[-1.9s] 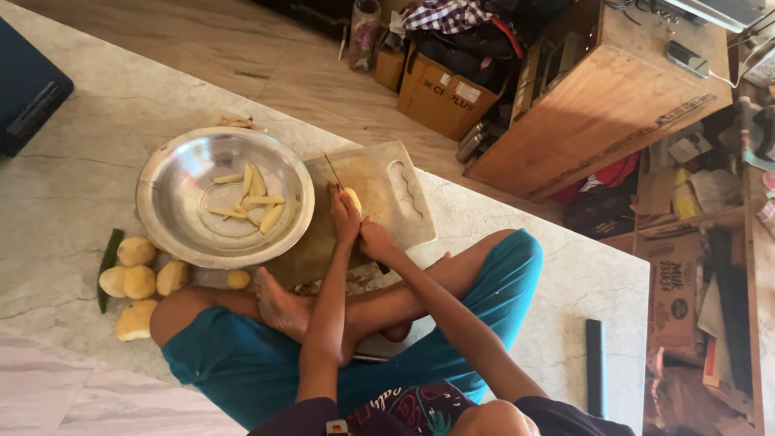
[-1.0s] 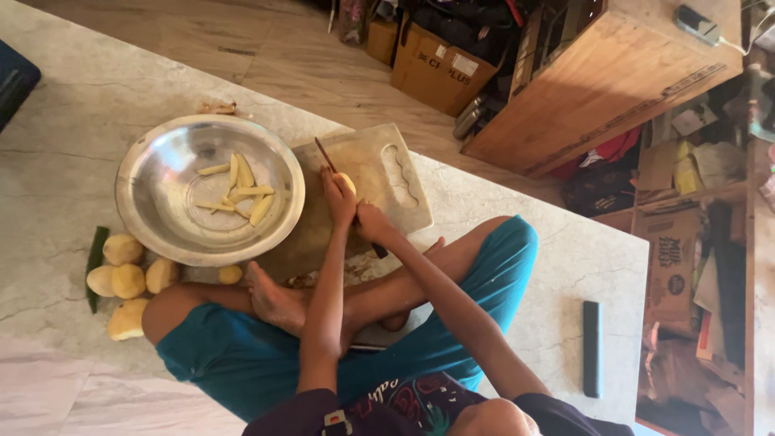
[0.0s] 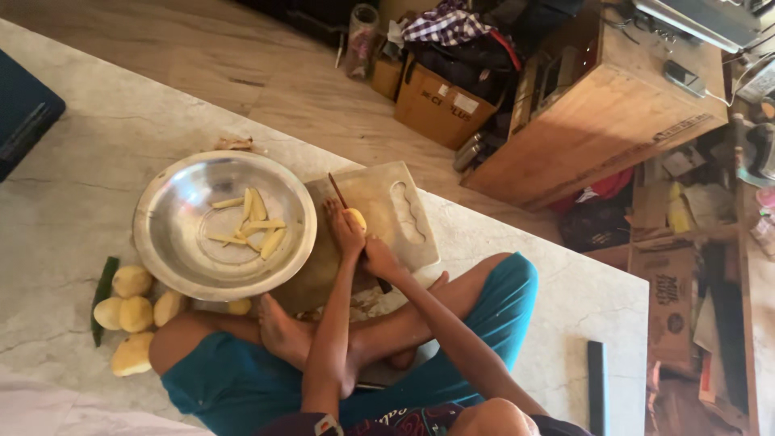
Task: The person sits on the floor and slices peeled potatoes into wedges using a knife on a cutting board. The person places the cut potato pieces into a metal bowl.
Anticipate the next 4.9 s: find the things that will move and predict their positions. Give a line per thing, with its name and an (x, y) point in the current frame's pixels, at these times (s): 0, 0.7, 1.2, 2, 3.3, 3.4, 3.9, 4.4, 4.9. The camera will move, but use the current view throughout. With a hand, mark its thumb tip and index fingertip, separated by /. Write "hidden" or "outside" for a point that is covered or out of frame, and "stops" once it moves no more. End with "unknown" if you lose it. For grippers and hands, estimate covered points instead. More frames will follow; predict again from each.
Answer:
red knife with black handle: (348, 211) (344, 202) (341, 200) (356, 232) (355, 241) (356, 241) (365, 230) (365, 231) (357, 216)
peeled potato: (355, 220) (352, 212) (347, 206) (353, 212) (340, 195) (340, 194) (345, 189) (342, 177) hidden
left hand: (347, 201)/(332, 185) (366, 199)/(342, 170) (356, 190)/(321, 162) (361, 185)/(317, 157) (354, 188)/(335, 179) (355, 187)/(332, 174) (361, 180)/(337, 170) (355, 175)/(337, 168) (334, 225)/(335, 223)
right hand: (354, 251)/(357, 241) (350, 244)/(355, 239) (353, 245)/(354, 239) (357, 248)/(361, 240) (354, 248)/(359, 241) (357, 251)/(362, 239) (359, 250)/(365, 239) (362, 246)/(371, 236) (356, 232)/(367, 226)

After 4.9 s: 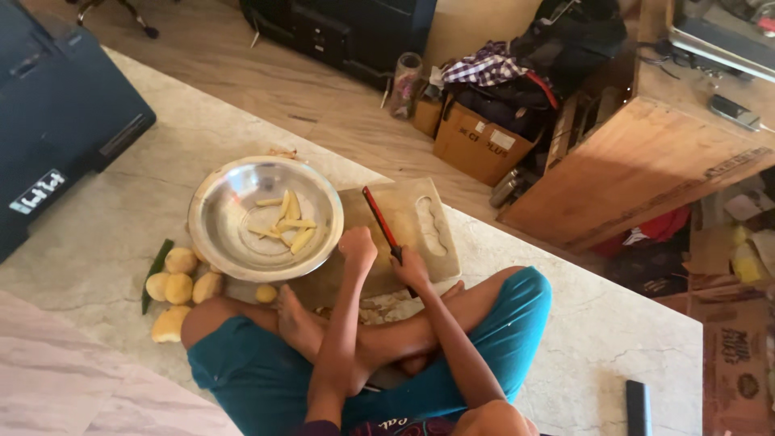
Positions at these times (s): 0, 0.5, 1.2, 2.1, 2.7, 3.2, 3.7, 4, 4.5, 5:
red knife with black handle: (387, 236) (373, 253) (416, 230) (396, 255) (382, 256) (421, 231) (408, 239) (410, 243) (415, 243) (430, 242)
peeled potato: hidden hidden (387, 213) (362, 208) (377, 209) (384, 216) (379, 216) (380, 216) (381, 208) (379, 208)
left hand: (366, 243)/(366, 242) (367, 223)/(361, 220) (392, 200)/(383, 189) (360, 191)/(358, 184) (384, 201)/(374, 187) (388, 212)/(390, 198) (383, 219)/(378, 200) (379, 222)/(379, 196) (386, 222)/(380, 198) (382, 217)/(376, 192)
right hand: (386, 251)/(397, 247) (368, 260)/(376, 252) (415, 255)/(425, 230) (388, 273)/(397, 245) (374, 268)/(382, 256) (418, 254)/(427, 234) (407, 260)/(410, 244) (407, 256)/(411, 251) (408, 256)/(412, 252) (425, 260)/(425, 253)

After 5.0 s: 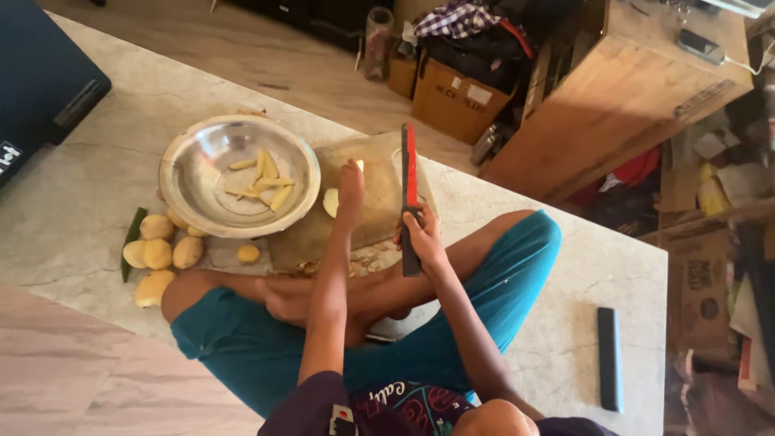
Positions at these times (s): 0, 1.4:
red knife with black handle: (411, 196) (385, 217)
peeled potato: (357, 167) (354, 186)
left hand: (361, 176)/(353, 151) (355, 186)/(349, 169)
right hand: (407, 214)/(406, 207) (389, 246)/(392, 215)

